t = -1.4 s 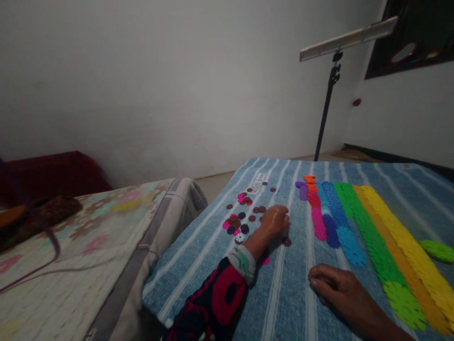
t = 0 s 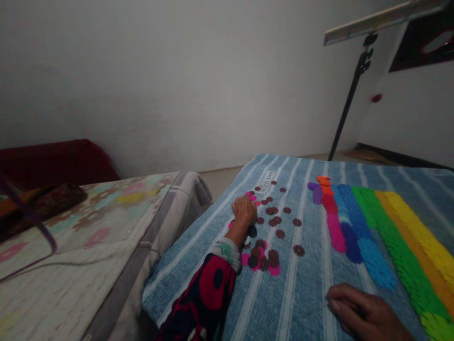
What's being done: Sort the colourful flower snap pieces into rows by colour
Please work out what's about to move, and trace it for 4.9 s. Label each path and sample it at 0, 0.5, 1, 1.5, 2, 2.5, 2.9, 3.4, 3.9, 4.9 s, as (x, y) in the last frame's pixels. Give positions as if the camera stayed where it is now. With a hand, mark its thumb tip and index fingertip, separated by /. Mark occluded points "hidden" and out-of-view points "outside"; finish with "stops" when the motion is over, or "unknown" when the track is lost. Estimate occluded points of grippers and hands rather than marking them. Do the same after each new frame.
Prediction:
left hand: (252, 202)/(250, 199) (251, 204)/(253, 194) (249, 200)/(252, 193) (249, 201)/(255, 195) (249, 203)/(251, 194) (253, 205)/(253, 199) (251, 203)/(257, 197) (253, 205)/(259, 199) (251, 205)/(253, 202) (259, 203)/(265, 192)

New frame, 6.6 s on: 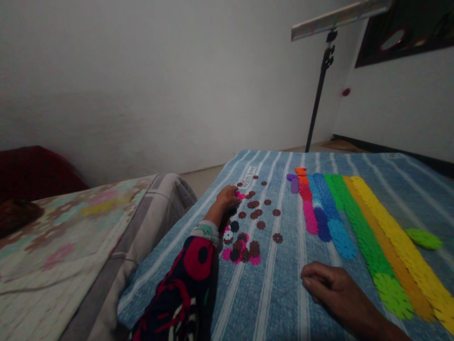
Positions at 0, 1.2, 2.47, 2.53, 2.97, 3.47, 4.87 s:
small bunch of pink flower pieces: (240, 195) (244, 196) (246, 197) (246, 197) (249, 195) (255, 196) (310, 225)
left hand: (240, 201)/(239, 195) (247, 200)/(242, 193) (245, 200)/(242, 198) (245, 200)/(242, 198) (250, 196)/(248, 196) (253, 201)/(253, 198) (307, 230)/(307, 231)

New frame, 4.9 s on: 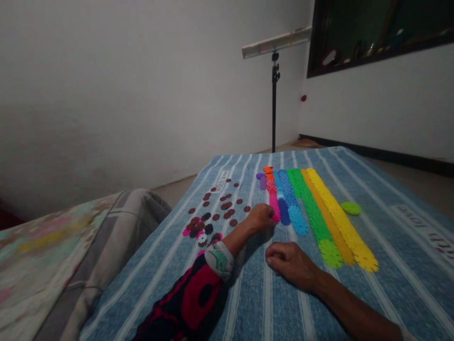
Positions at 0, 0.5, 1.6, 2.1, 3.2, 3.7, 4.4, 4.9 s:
small bunch of pink flower pieces: (275, 217) (273, 217) (277, 219) (279, 225) stops
left hand: (272, 222)/(272, 223) (269, 222)/(269, 221) (272, 220)/(275, 218) (275, 223)/(273, 219) (251, 224)/(252, 221) (194, 230)/(191, 224) (194, 225)/(195, 217) (197, 225)/(199, 227)
right hand: (271, 262)/(269, 267) (270, 262)/(268, 267) (271, 261)/(269, 266) (271, 262)/(270, 267) (269, 265)/(270, 272) (269, 267)/(272, 274) stops

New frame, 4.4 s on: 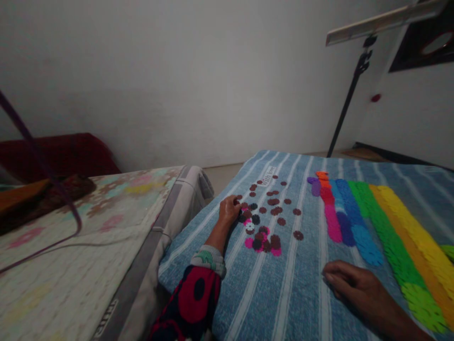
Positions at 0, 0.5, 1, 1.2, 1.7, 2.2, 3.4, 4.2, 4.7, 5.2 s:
small bunch of pink flower pieces: (242, 207) (243, 207) (244, 208) (244, 208) (236, 212) (237, 213) (247, 220) (249, 219) (250, 235) (252, 240)
left hand: (240, 206)/(241, 199) (243, 207)/(243, 209) (243, 208)/(246, 207) (244, 208)/(245, 208) (234, 208)/(234, 211) (237, 219)/(234, 218) (250, 221)/(246, 222) (252, 223)/(246, 222) (252, 234)/(250, 235) (250, 242)/(246, 243)

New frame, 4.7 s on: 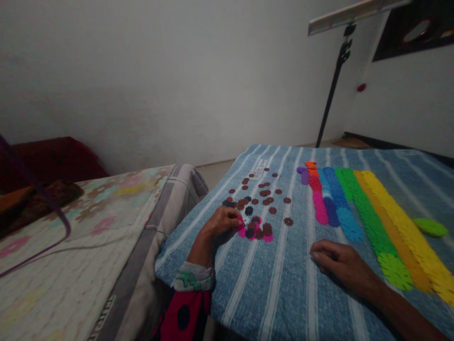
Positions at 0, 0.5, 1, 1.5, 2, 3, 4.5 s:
small bunch of pink flower pieces: (240, 225) (243, 230) (241, 228) (291, 222) (323, 215) (323, 220) (323, 220)
left hand: (243, 224)/(241, 226) (242, 233)/(239, 234) (246, 231)/(236, 230) (288, 222)/(287, 226) (319, 215)/(321, 216) (291, 215)/(293, 216) (241, 218)/(239, 219)
right hand: (312, 256)/(312, 261) (313, 253)/(312, 258) (314, 252)/(313, 256) (319, 254)/(322, 261) (322, 255)/(329, 264) stops

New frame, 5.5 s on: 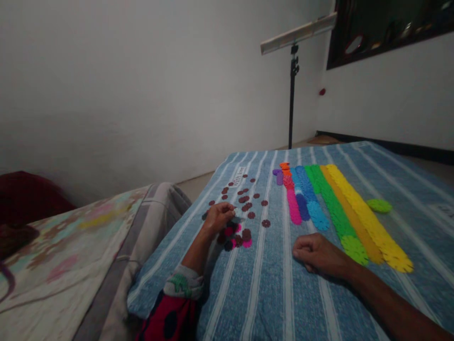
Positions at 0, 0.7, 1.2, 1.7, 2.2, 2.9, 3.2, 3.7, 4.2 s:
pale blue flower piece: (233, 208) (296, 185) (297, 191) stops
pink flower piece: (228, 232) (228, 232) (228, 232) (228, 232) (228, 232) (230, 241) (222, 242) (222, 243) (228, 241)
left hand: (236, 213)/(234, 214) (288, 185)/(293, 184) (283, 183)/(287, 184) (235, 214)/(235, 217) (224, 234)/(226, 238) (233, 241)/(229, 246) (224, 243)/(219, 248) (223, 243)/(219, 249) (227, 243)/(227, 248)

